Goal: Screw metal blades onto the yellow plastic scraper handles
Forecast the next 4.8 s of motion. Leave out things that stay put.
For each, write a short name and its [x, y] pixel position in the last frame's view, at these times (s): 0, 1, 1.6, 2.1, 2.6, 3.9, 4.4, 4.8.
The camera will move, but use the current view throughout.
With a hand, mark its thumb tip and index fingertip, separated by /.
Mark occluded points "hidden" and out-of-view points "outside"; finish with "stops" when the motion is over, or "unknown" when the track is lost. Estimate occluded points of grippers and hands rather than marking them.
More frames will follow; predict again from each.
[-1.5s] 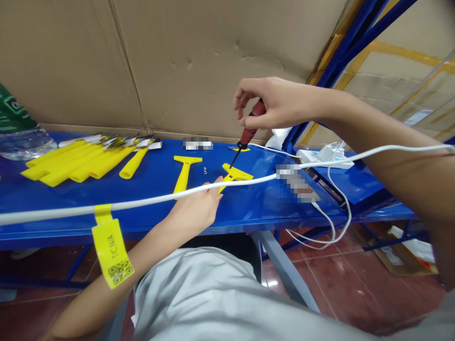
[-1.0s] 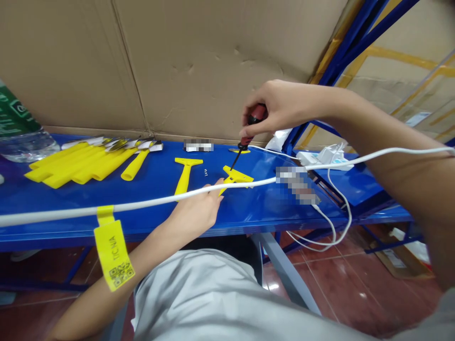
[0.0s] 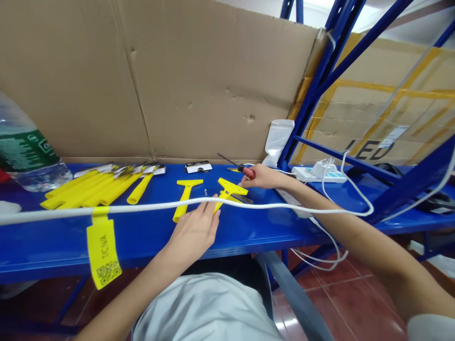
red and black screwdriver: [242, 169] [239, 151] [238, 159] [233, 162] [222, 176] [235, 160] [231, 160] [232, 167]
yellow scraper handle: [225, 194] [226, 195] [227, 197] [229, 197] [236, 204] [230, 200] [219, 194] [221, 199]
metal blade: [244, 199] [236, 168] [236, 170] hidden hidden hidden hidden hidden
small yellow clamp plate: [234, 200] [234, 200] [234, 200] [234, 200] [224, 191] [241, 174] stops
left hand: [216, 211]/[219, 200] [215, 213]/[219, 200] [216, 214]/[218, 207] [218, 215]/[221, 205] [223, 222]/[229, 208] [219, 216]/[223, 205] [199, 211]/[220, 192] [198, 215]/[221, 201]
right hand: [240, 185]/[251, 181] [241, 168]/[245, 165] [242, 175]/[246, 168] [232, 181]/[240, 175] [222, 202]/[233, 185] [233, 177]/[243, 168] [219, 170]/[226, 177] [221, 179]/[228, 182]

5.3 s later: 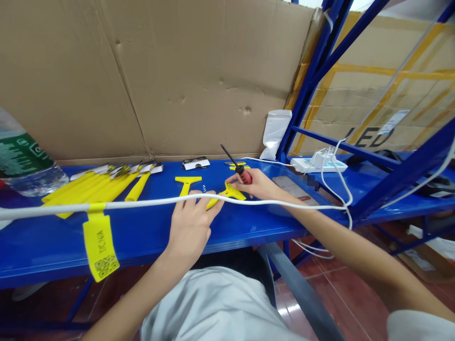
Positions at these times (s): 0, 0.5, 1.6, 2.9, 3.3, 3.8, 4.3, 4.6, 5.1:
red and black screwdriver: [240, 170] [248, 167] [243, 174] [228, 170] [227, 171] [227, 171] [220, 170] [214, 168] [218, 169]
yellow scraper handle: [223, 195] [224, 193] [225, 214] [263, 293] stops
left hand: [200, 214]/[223, 200] [197, 215]/[221, 199] [219, 240]/[233, 220] [246, 317]/[263, 310] [246, 317]/[263, 310] [246, 317]/[263, 310] [247, 317]/[264, 309] [246, 318]/[263, 309] [247, 320]/[262, 312]
right hand: [229, 186]/[228, 183] [232, 187]/[247, 186] [230, 191]/[240, 190] [221, 188]/[230, 184] [221, 186]/[227, 184] [220, 187]/[223, 182] [215, 186]/[222, 182] [210, 184]/[217, 182] [214, 185]/[222, 182]

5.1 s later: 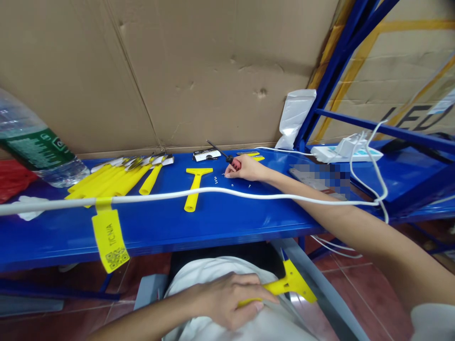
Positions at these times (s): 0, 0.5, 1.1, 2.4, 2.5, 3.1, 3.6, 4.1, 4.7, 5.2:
red and black screwdriver: [230, 159] [232, 157] [245, 165] [232, 168] [231, 168] [227, 162] [215, 156] [219, 155] stops
yellow scraper handle: [277, 287] [278, 287] [194, 195] [183, 187] stops
yellow scraper with blade: [151, 178] [151, 178] [151, 178] [151, 178] [151, 178] [151, 178] [156, 169] [153, 169] [152, 154] [161, 156]
black and white card sleeve: [163, 160] [163, 160] [163, 160] [163, 160] [163, 160] [163, 160] [162, 160] [160, 158] [148, 129] [160, 133]
left hand: [261, 312]/[277, 305] [259, 310]/[278, 305] [185, 226]/[193, 202] [189, 205]/[184, 189] [186, 204]/[183, 189] [149, 173]/[144, 169] [159, 173]/[156, 164] [155, 173]/[152, 160] [158, 158]/[148, 142] [166, 163]/[162, 146]
right hand: [225, 177]/[234, 173] [230, 176]/[241, 171] [252, 189]/[251, 182] [230, 188]/[231, 181] [230, 189]/[233, 182] [221, 175]/[226, 173] [216, 173]/[224, 168] [221, 171]/[229, 167] stops

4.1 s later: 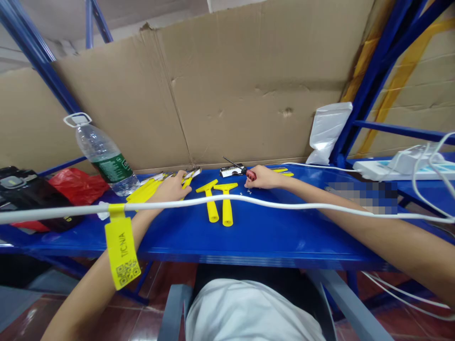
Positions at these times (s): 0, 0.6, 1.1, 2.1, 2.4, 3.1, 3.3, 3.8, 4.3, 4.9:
red and black screwdriver: [245, 171] [246, 171] [245, 171] [248, 170] [249, 172] [249, 170] [253, 157] [275, 141] [263, 155] [261, 159]
yellow scraper with blade: [186, 183] [187, 170] [194, 173] [199, 176] [200, 176] [201, 178] [203, 177] [226, 158] [226, 172] [228, 179]
black and white card sleeve: [193, 173] [185, 151] [195, 154] [201, 157] [202, 158] [204, 160] [208, 161] [240, 154] [245, 168] [240, 177]
left hand: [188, 187]/[186, 175] [191, 174]/[185, 161] [198, 178]/[195, 164] [200, 182]/[202, 167] [201, 183]/[203, 168] [204, 184]/[206, 169] [203, 183]/[208, 170] [225, 164]/[225, 155] [230, 174]/[227, 162] [238, 199]/[242, 156]
right hand: [247, 187]/[254, 183] [247, 190]/[255, 184] [245, 188]/[255, 182] [243, 193]/[254, 187] [247, 197]/[255, 189] [244, 193]/[252, 187] [239, 174]/[252, 178] [251, 152]/[269, 157] [243, 173]/[260, 169] [243, 175]/[253, 169]

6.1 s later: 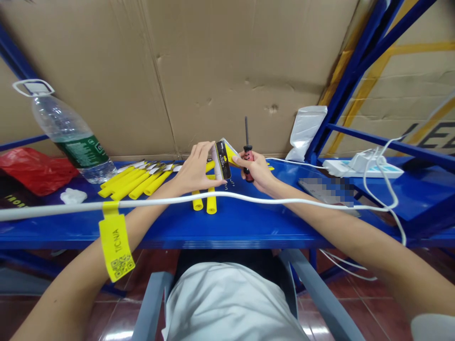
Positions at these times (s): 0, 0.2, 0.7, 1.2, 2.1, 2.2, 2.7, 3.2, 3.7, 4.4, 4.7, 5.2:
red and black screwdriver: [248, 151] [250, 149] [266, 141] [286, 135] [254, 145] [252, 148] [242, 145] [274, 128] [279, 145] [278, 145] [276, 147] [294, 153]
yellow scraper with blade: [213, 164] [212, 163] [230, 146] [249, 130] [218, 171] [212, 175] [208, 175] [250, 207] [251, 207] [250, 209] [249, 209] [247, 213]
black and white card sleeve: [221, 161] [219, 161] [206, 152] [213, 149] [216, 158] stops
left hand: [226, 183]/[219, 142] [225, 183]/[218, 144] [216, 170]/[203, 139] [223, 148]/[204, 146] [231, 155]/[232, 159] [226, 157]/[227, 159] [221, 159]/[220, 158] [263, 193]/[257, 183] [263, 189]/[256, 184] [260, 191]/[263, 187] [259, 191]/[263, 185] [264, 190]/[269, 189]
right hand: [229, 157]/[238, 159] [230, 155]/[239, 157] [246, 144]/[256, 145] [265, 131]/[276, 136] [238, 148]/[243, 155] [238, 147]/[241, 158] [242, 147]/[247, 149] [274, 119]/[282, 103] [270, 141]/[283, 118] [274, 140]/[284, 118] [267, 142]/[279, 121] [283, 156]/[302, 130]

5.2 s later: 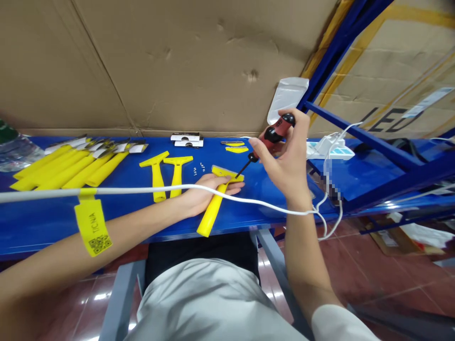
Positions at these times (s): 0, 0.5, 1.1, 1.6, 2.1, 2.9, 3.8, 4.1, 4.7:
red and black screwdriver: [265, 143] [268, 151] [276, 149] stops
right hand: [253, 145]/[276, 114] [258, 141]/[277, 130] [262, 139]/[289, 122] [261, 143]/[283, 125] [267, 141]/[286, 129] [268, 138]/[289, 127] [264, 143]/[286, 122] [263, 141]/[288, 113] [265, 141]/[287, 122]

